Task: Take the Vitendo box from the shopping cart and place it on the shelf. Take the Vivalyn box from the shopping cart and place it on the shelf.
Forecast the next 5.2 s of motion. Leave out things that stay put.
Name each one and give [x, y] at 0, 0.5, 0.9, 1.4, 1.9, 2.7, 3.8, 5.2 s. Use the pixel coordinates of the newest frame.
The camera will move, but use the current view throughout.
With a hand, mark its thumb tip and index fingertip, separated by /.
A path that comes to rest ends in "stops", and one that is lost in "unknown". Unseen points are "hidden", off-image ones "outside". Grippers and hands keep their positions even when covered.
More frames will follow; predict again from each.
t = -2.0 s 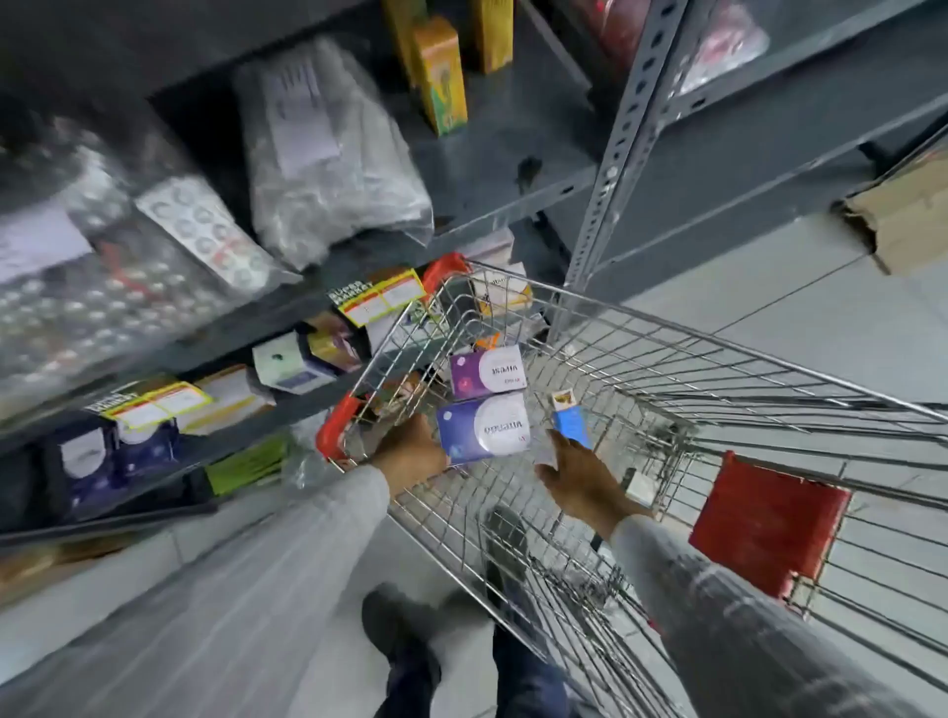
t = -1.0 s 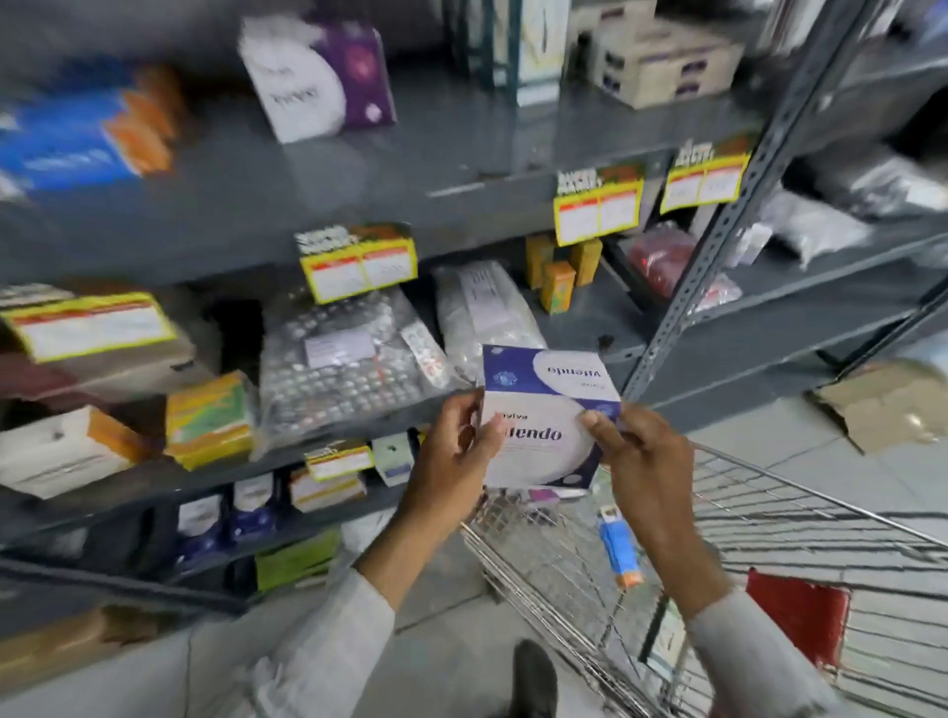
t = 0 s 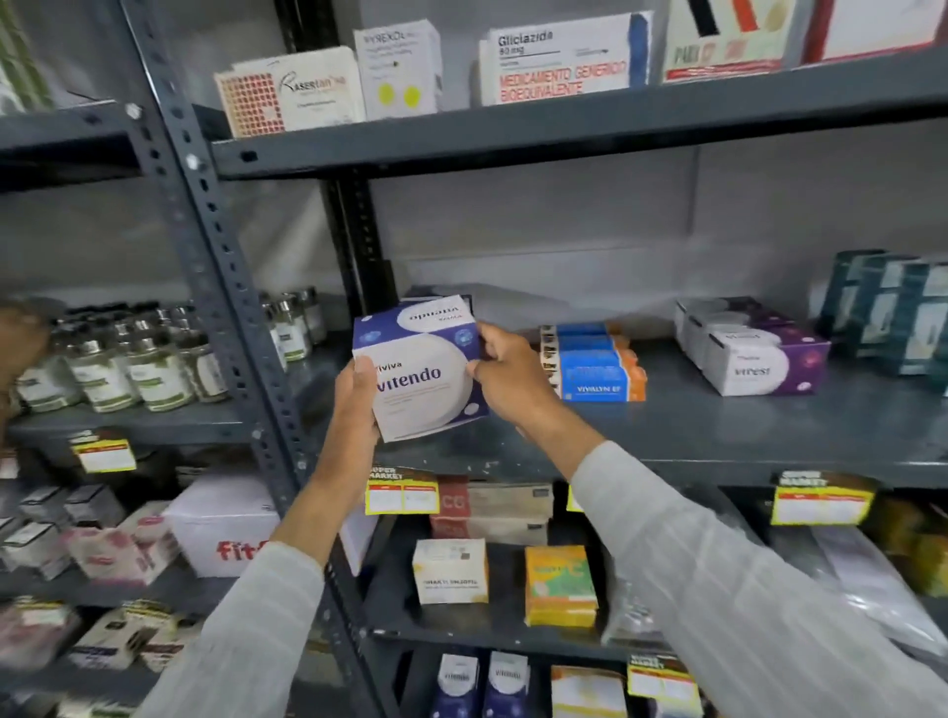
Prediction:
blue and white Vitendo box: [422, 370] [417, 383] [409, 386] stops
blue and orange Vivalyn box: outside outside outside outside outside outside [586, 399] hidden
left hand: [369, 356]/[389, 353] [356, 373]/[398, 367] [499, 450]/[496, 436] outside outside outside [527, 445]/[508, 428] outside
right hand: [473, 370]/[452, 335] [451, 383]/[459, 344] [635, 453]/[618, 430] outside outside outside [643, 417]/[629, 398] outside

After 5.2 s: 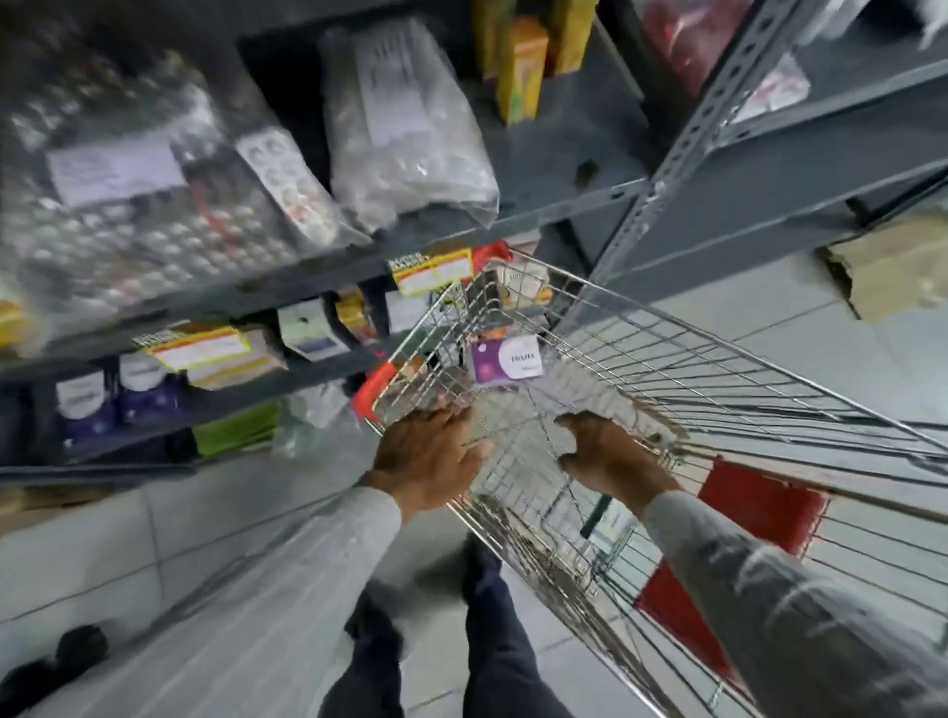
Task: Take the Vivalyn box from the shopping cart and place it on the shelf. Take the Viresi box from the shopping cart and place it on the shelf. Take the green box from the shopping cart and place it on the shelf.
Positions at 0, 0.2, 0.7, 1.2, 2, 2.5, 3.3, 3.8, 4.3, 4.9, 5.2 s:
purple and white Viresi box: [505, 358] [505, 358] [505, 369] [542, 339] hidden hidden hidden hidden hidden hidden hidden
teal green and white box: [606, 523] [606, 523] [606, 523] [606, 523] [606, 523] [606, 523] [606, 523] [616, 489] [619, 490] [611, 479] [586, 433]
left hand: [486, 439]/[469, 400] [486, 443]/[473, 397] [477, 442]/[471, 395] [451, 376]/[437, 311] unknown
right hand: [569, 461]/[558, 415] [545, 413]/[535, 360] [523, 407]/[531, 353] [562, 405]/[595, 296] unknown

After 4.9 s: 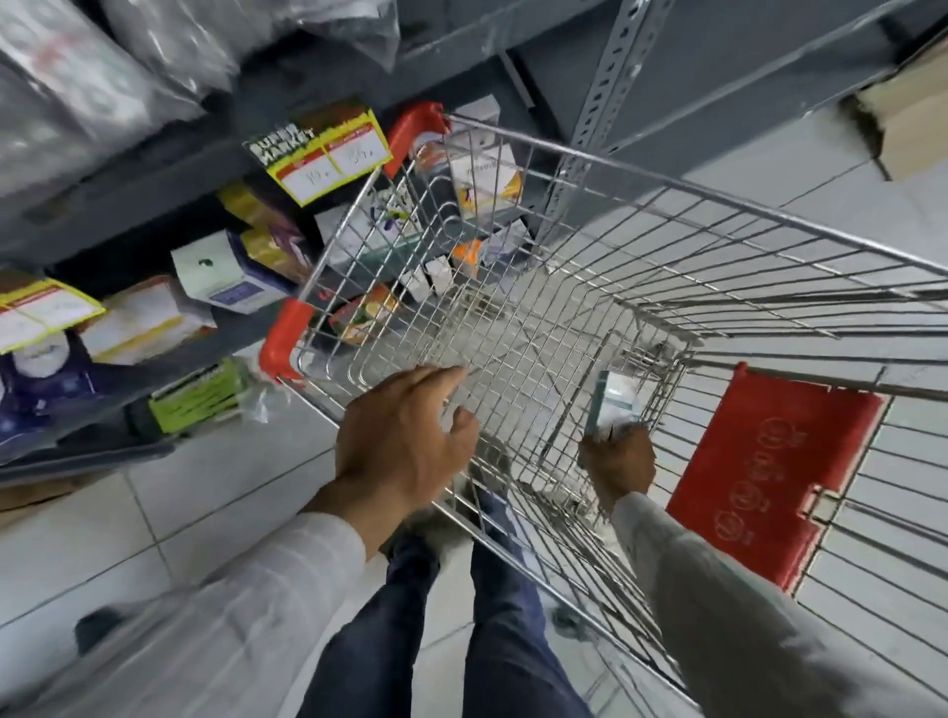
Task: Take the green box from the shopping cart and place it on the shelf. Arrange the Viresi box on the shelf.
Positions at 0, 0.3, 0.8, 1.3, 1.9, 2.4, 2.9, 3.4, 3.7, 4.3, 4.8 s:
teal green and white box: [612, 407] [571, 363] hidden hidden hidden hidden hidden hidden hidden hidden hidden
left hand: [463, 405]/[463, 364] [452, 387]/[461, 327] unknown
right hand: [582, 447]/[609, 431] [576, 424]/[596, 384] unknown

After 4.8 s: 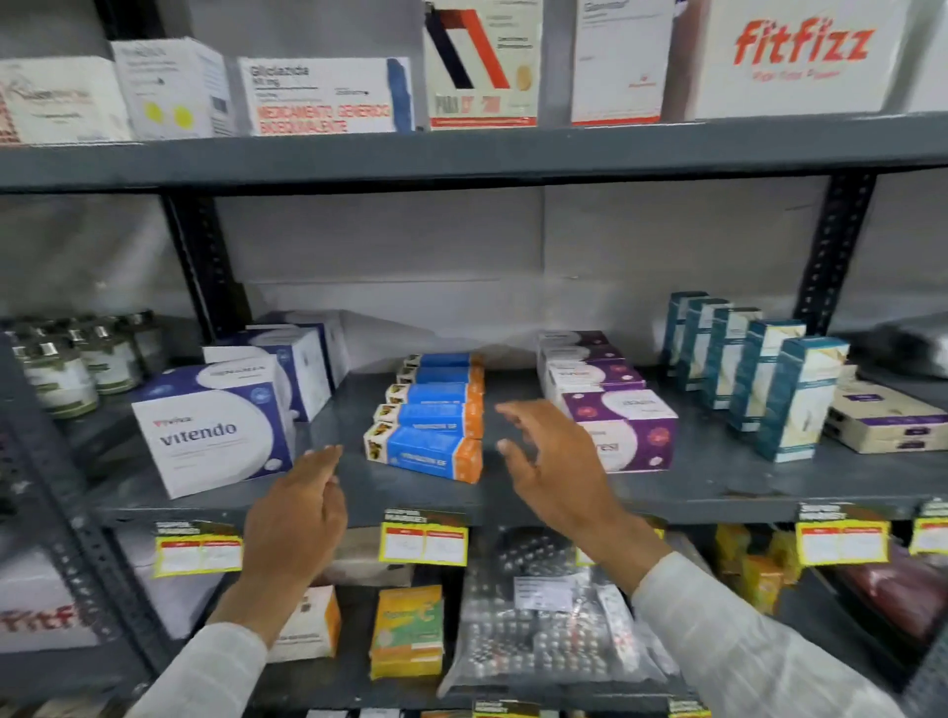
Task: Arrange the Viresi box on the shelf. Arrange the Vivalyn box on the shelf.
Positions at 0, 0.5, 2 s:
blue and orange Vivalyn box: [424, 452] [415, 449] [398, 456]
left hand: [330, 485]/[335, 455] [334, 481]/[336, 465] [84, 419]/[138, 405]
right hand: [503, 444]/[501, 404] [453, 456]/[450, 435] [225, 415]/[256, 389]

